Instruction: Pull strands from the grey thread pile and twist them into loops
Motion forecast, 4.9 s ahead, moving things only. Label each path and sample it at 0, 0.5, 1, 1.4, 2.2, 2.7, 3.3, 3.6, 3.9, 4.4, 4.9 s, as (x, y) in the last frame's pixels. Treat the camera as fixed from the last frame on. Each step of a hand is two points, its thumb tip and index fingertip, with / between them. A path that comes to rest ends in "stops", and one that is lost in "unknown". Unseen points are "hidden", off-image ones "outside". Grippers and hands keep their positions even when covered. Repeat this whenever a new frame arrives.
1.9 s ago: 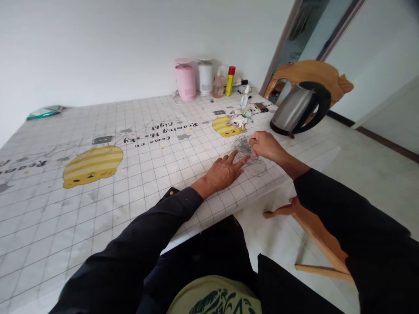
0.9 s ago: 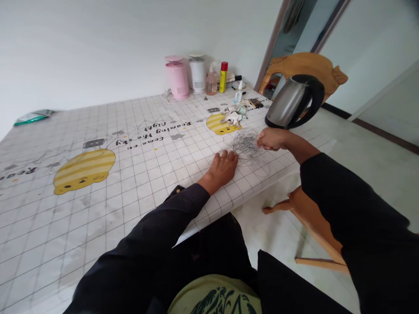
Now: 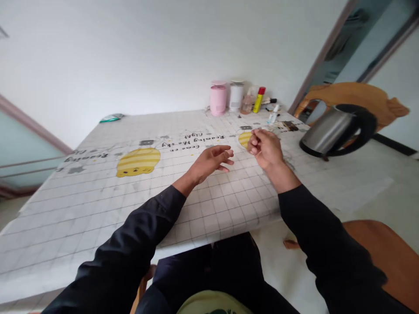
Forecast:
thin grey thread strand: (249, 140) (185, 154) (189, 156) (192, 158) (195, 162) (193, 154) (192, 156) (193, 157) (193, 158) (189, 158) (194, 169)
left hand: (233, 152)/(233, 150) (184, 148)/(184, 153) (184, 155)/(186, 156) (184, 161)/(190, 161) (188, 165)/(195, 169) (182, 149)/(188, 154) (183, 149)/(188, 157) (178, 146)/(185, 158) (171, 146)/(181, 155) (180, 151)/(186, 155) (200, 167)/(198, 177)
right hand: (252, 125)/(254, 134) (187, 154)/(191, 156) (194, 155)/(193, 161) (196, 156)/(195, 158) (200, 159)/(197, 162) (202, 155)/(202, 156) (198, 153)/(200, 157) (196, 150)/(200, 158) (196, 152)/(198, 160) (201, 143)/(201, 157) (189, 165)/(189, 168)

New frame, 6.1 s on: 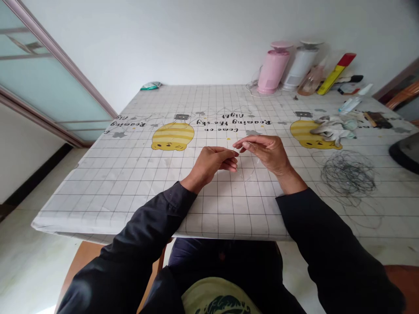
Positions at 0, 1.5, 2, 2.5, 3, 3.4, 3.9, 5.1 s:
thin grey thread strand: (238, 153) (233, 144) (235, 138) (239, 134) (256, 121) (241, 117) (238, 113) hidden
left hand: (238, 153)/(238, 156) (222, 137)/(222, 140) (226, 143)/(225, 142) (223, 136)/(224, 145) (232, 152)/(229, 162) (233, 155)/(233, 161) (231, 155)/(232, 161) (232, 159)/(231, 162)
right hand: (242, 144)/(237, 146) (245, 137)/(240, 144) (246, 138)/(241, 142) (256, 133)/(251, 136) (262, 124)/(260, 123) (247, 122)/(244, 122) (244, 119)/(246, 121) (337, 159)/(334, 162)

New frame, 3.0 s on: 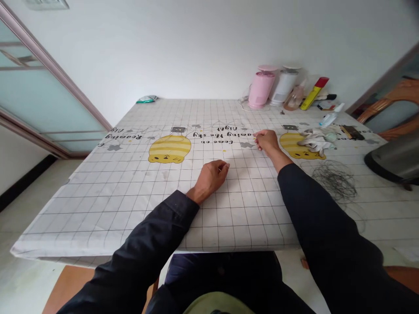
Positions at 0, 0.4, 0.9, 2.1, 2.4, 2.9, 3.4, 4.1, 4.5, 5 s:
thin grey thread strand: (249, 133) (235, 130) (232, 126) hidden hidden hidden hidden (225, 128) stops
thin grey thread strand: hidden hidden hidden hidden (350, 164) (340, 149) (231, 154) (228, 158) (228, 158) (232, 160)
left hand: (228, 165)/(226, 174) (229, 167)/(230, 173) (228, 167)/(229, 172) (229, 170)/(228, 173) (229, 171)/(228, 174) (233, 169)/(232, 172) (225, 149)/(222, 143) (223, 156)/(223, 159) (225, 157)/(224, 162) (229, 160)/(228, 165)
right hand: (255, 136)/(253, 136) (240, 134)/(238, 134) (238, 132)/(240, 133) (323, 169)/(321, 172) (362, 153)/(358, 156) (345, 144)/(343, 147) (235, 147)/(240, 153) (230, 157)/(232, 160) (234, 158)/(232, 160) (238, 159)/(235, 160)

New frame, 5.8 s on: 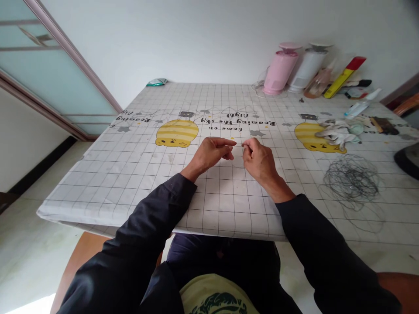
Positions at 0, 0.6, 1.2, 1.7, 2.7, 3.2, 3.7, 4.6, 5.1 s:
left hand: (233, 148)/(237, 146) (235, 152)/(240, 154) (231, 151)/(233, 154) (237, 144)/(237, 145) (235, 135)/(237, 138) (236, 136)/(235, 141) (231, 136)/(231, 141) (226, 147)/(229, 147) (232, 148)/(233, 149)
right hand: (247, 147)/(243, 147) (248, 147)/(245, 146) (248, 147)/(245, 146) (253, 144)/(252, 143) (240, 146)/(235, 150) (238, 147)/(236, 153) (244, 141)/(243, 144) (246, 139)/(246, 142) (252, 135)/(248, 141)

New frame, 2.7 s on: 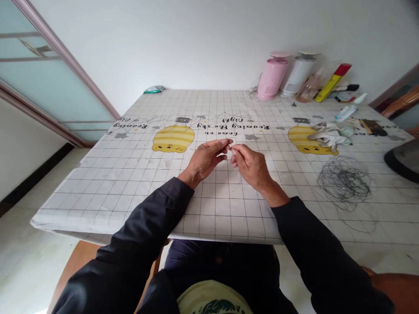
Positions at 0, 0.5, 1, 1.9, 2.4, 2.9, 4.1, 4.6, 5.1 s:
thin grey thread strand: (230, 146) (229, 148) (231, 144) (230, 143) (234, 146) (232, 153) (230, 155) (228, 147) (231, 146)
left hand: (228, 141)/(231, 143) (229, 141)/(229, 146) (225, 141)/(225, 146) (221, 152)/(224, 151) (227, 153)/(228, 153) (232, 160)/(234, 162) (231, 162)/(230, 163) (220, 153)/(221, 152) (222, 151)/(220, 157)
right hand: (233, 151)/(229, 154) (232, 152)/(231, 158) (237, 146)/(237, 148) (240, 144)/(240, 147) (245, 140)/(242, 145) (235, 148)/(232, 152) (234, 153)/(229, 159) (234, 148)/(234, 155) (237, 144)/(236, 156)

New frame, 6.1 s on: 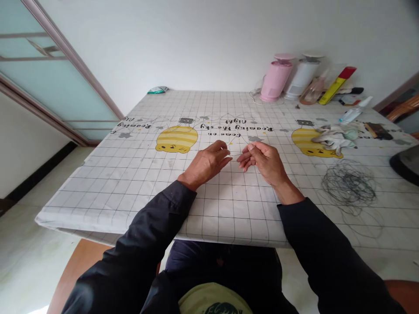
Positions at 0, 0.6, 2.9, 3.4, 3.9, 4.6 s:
right hand: (248, 142)/(244, 154) (246, 144)/(243, 155) (273, 124)/(275, 124) (378, 176)/(370, 179) (364, 255)/(359, 253) (382, 193)/(382, 208)

